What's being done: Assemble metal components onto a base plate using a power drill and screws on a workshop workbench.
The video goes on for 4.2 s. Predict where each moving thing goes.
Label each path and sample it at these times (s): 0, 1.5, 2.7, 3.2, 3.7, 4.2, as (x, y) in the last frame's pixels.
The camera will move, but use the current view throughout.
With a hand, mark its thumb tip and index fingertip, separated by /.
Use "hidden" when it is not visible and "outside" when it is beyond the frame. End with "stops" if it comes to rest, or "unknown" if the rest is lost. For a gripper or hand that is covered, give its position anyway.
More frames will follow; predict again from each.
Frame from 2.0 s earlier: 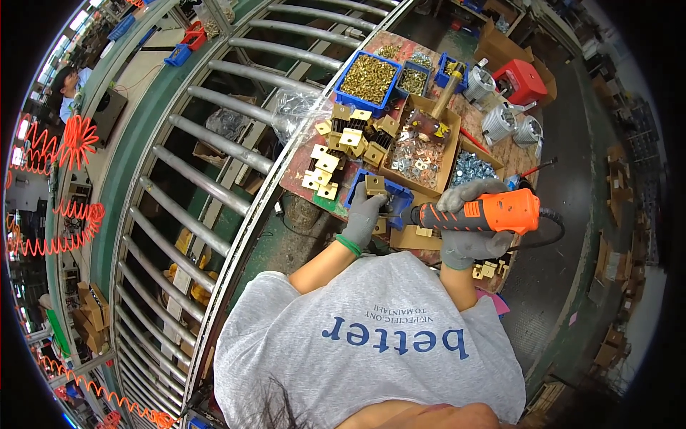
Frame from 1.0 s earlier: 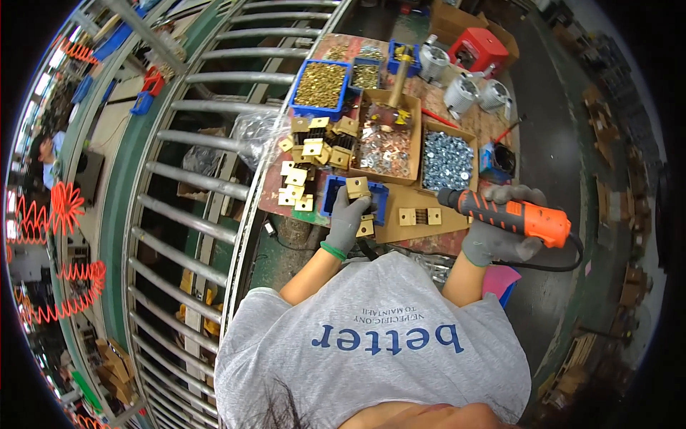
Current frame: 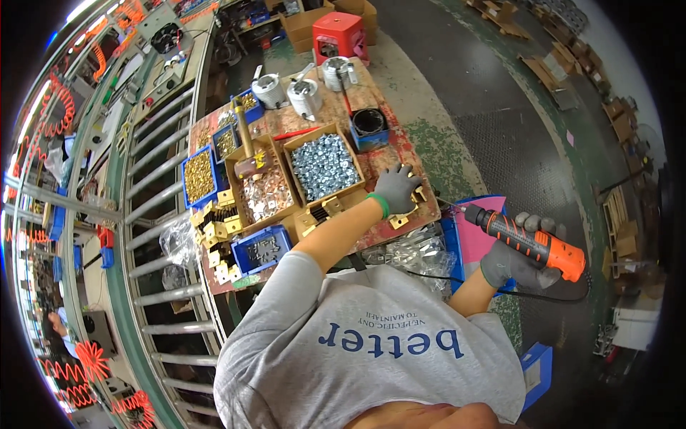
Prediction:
orange and black electric screwdriver: (525, 242) (504, 218) (490, 224) (476, 215) (329, 205) (281, 214)
brass component with black fins: (397, 206) (348, 231) (377, 213) (356, 221) (301, 251) (285, 255)
left hand: (413, 199)/(422, 179) (346, 216)/(359, 219) (388, 214)/(367, 208) (359, 214)/(360, 212) (275, 238)/(303, 228) (263, 243)/(286, 234)
right hand: (557, 282)/(560, 225) (543, 248)/(539, 193) (536, 254)/(530, 195) (529, 238)/(512, 183) (380, 199)/(334, 159) (316, 204)/(276, 177)

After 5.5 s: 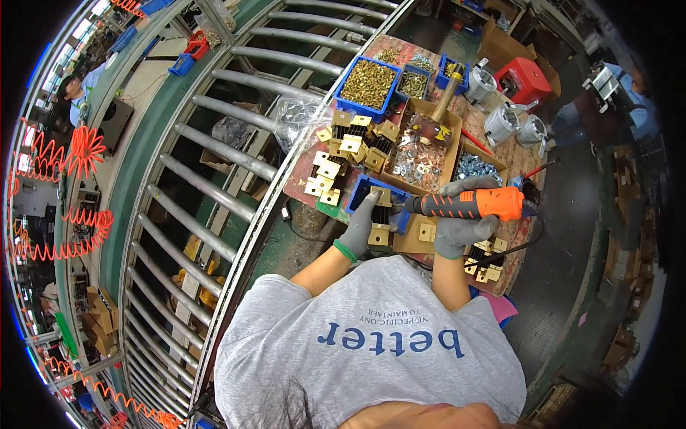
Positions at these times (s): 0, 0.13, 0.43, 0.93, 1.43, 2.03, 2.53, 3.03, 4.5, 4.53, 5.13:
orange and black electric screwdriver: (469, 205) (471, 208) (477, 215) (479, 217) (474, 210) (467, 208) (539, 271) (552, 327) (555, 302) (552, 296) (502, 242)
brass component with black fins: (381, 216) (379, 214) (378, 212) (377, 210) (378, 212) (379, 207) (409, 216) (442, 227) (452, 235) (452, 235) hidden
brass component with black fins: (475, 254) (475, 254) (475, 254) (475, 254) (475, 254) (475, 254) (475, 254) (475, 254) (433, 245) (430, 245) (397, 232)
left hand: (374, 190)/(391, 195) (372, 190)/(390, 195) (372, 187)/(391, 193) (370, 187)/(389, 193) (374, 187)/(390, 196) (372, 185)/(386, 189) (420, 211)/(416, 200) (442, 243)/(458, 224) (446, 237)/(451, 236) (439, 234)/(445, 235) (407, 230)/(407, 210)
right hand: (491, 226)/(479, 181) (497, 231)/(483, 185) (522, 239)/(503, 185) (515, 240)/(497, 187) (512, 234)/(486, 183) (497, 229)/(483, 182) (560, 309)/(574, 262) (558, 364)/(579, 331) (567, 343)/(586, 300) (568, 334)/(585, 290) (538, 266)/(530, 216)

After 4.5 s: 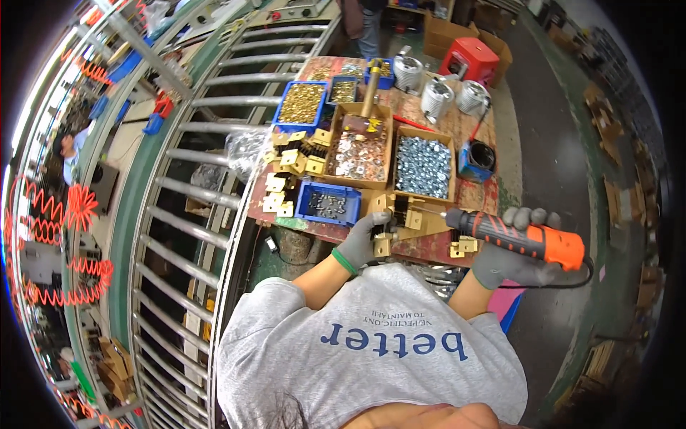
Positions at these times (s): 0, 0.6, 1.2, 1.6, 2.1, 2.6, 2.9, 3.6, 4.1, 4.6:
orange and black electric screwdriver: (517, 236) (419, 189) (392, 181) (383, 176) (390, 179) (377, 180) (375, 175) (382, 168) (489, 214) (542, 288)
brass component with black fins: (382, 228) (347, 225) (338, 221) (330, 217) (331, 210) (331, 209) (331, 209) (328, 206) (362, 206) (403, 208)
left hand: (385, 215)/(394, 215) (355, 220)/(354, 202) (346, 215)/(342, 200) (334, 207)/(343, 202) (333, 201)/(335, 193) (331, 199)/(334, 193) (331, 198)/(332, 191) (326, 198)/(328, 188) (367, 205)/(368, 191) (408, 220)/(421, 205)
right hand: (556, 274)/(556, 214) (469, 200)/(439, 152) (432, 195)/(402, 154) (411, 183)/(392, 150) (442, 182)/(406, 146) (418, 194)/(389, 143) (411, 191)/(377, 146) (411, 175)/(392, 143) (528, 255)/(530, 193) (559, 326)/(577, 283)

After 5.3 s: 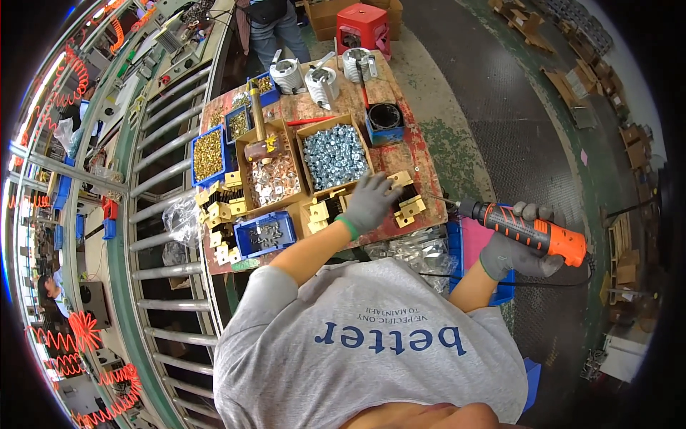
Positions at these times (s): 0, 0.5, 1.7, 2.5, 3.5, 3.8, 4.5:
orange and black electric screwdriver: (523, 230) (529, 250) (272, 219) (265, 203) (254, 206) (254, 204) (278, 192)
brass component with black fins: (400, 206) (404, 199) (284, 253) (267, 247) (269, 242) (268, 239) (260, 241)
left hand: (391, 208)/(395, 181) (403, 201)/(412, 193) (288, 248)/(279, 233) (264, 236)/(270, 230) (264, 231)/(267, 226) (265, 229)/(264, 225) (254, 231)/(255, 226)
right hand: (560, 264)/(562, 213) (560, 287)/(566, 235) (304, 222)/(268, 185) (282, 199)/(268, 171) (276, 193)/(249, 175) (276, 196)/(250, 176) (298, 190)/(281, 157)

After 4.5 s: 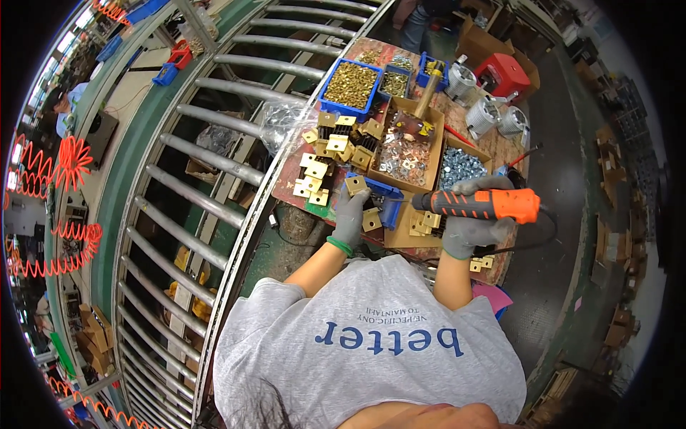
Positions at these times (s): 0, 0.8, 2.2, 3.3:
orange and black electric screwdriver: (477, 204) (556, 304) (551, 334) (493, 220)
brass component with black fins: (363, 203) (444, 211) hidden hidden
brass component with black fins: hidden (479, 251) (474, 242) (386, 229)
left hand: (366, 190)/(365, 185) (447, 230)/(455, 206) (470, 239)/(476, 240) (394, 230)/(397, 214)
right hand: (511, 226)/(492, 178) (564, 338)/(582, 304) (556, 368)/(573, 340) (531, 240)/(519, 192)

